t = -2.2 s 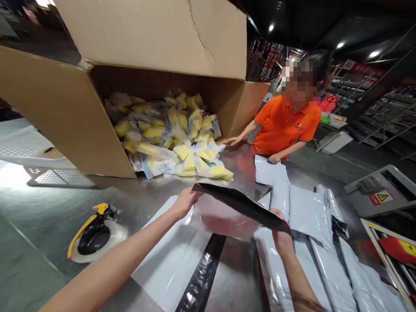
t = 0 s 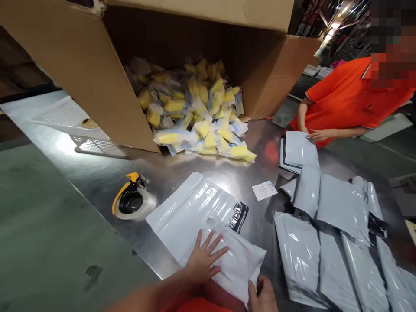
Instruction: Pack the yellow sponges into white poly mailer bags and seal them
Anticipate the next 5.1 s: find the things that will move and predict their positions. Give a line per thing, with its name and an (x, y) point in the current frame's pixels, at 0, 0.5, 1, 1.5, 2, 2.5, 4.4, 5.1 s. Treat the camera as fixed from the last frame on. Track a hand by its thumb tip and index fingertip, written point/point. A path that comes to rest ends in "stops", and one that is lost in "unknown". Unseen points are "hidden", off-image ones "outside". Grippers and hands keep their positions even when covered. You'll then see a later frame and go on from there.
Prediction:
white poly mailer bag: (233, 263) (231, 266) (232, 262) (228, 263) (228, 261) (229, 264) (239, 255) (226, 267)
left hand: (221, 269)/(229, 249) (222, 260)/(230, 241) (218, 219)/(217, 231) (220, 231)/(212, 234) (218, 232)/(213, 239) (213, 233)/(211, 240) (236, 258)/(243, 238) (220, 244)/(218, 238)

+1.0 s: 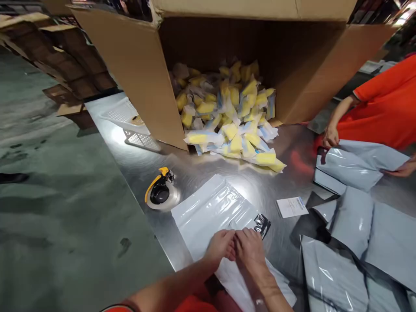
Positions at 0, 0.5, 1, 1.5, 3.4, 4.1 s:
white poly mailer bag: (247, 279) (243, 279) (244, 279) (244, 281) (255, 273) (240, 283)
left hand: (236, 228)/(233, 240) (237, 241)/(229, 242) (235, 242)/(229, 248) (230, 242)/(227, 249) (250, 275)/(260, 254) (235, 256)/(233, 248)
right hand: (238, 237)/(235, 240) (237, 240)/(230, 238) (233, 242)/(224, 247) (231, 240)/(227, 241) outside (272, 259)/(273, 270)

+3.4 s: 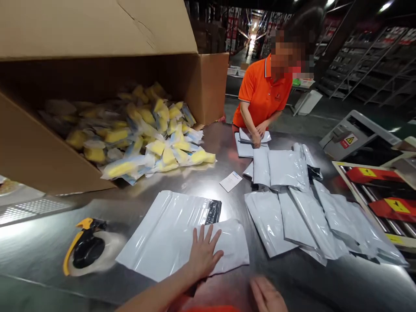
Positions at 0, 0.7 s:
white poly mailer bag: (222, 247) (207, 262)
left hand: (220, 251)/(221, 230) (198, 246)/(198, 242)
right hand: (246, 270)/(242, 264) (220, 224)/(225, 232)

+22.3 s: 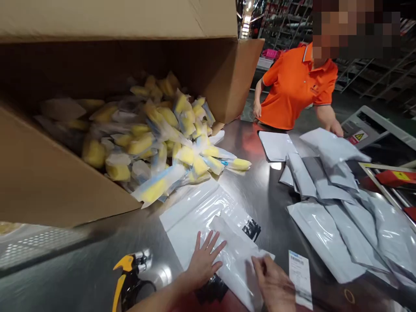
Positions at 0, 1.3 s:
left hand: (220, 260)/(226, 242) (220, 235)/(216, 239)
right hand: (253, 259)/(256, 270) (223, 228)/(222, 234)

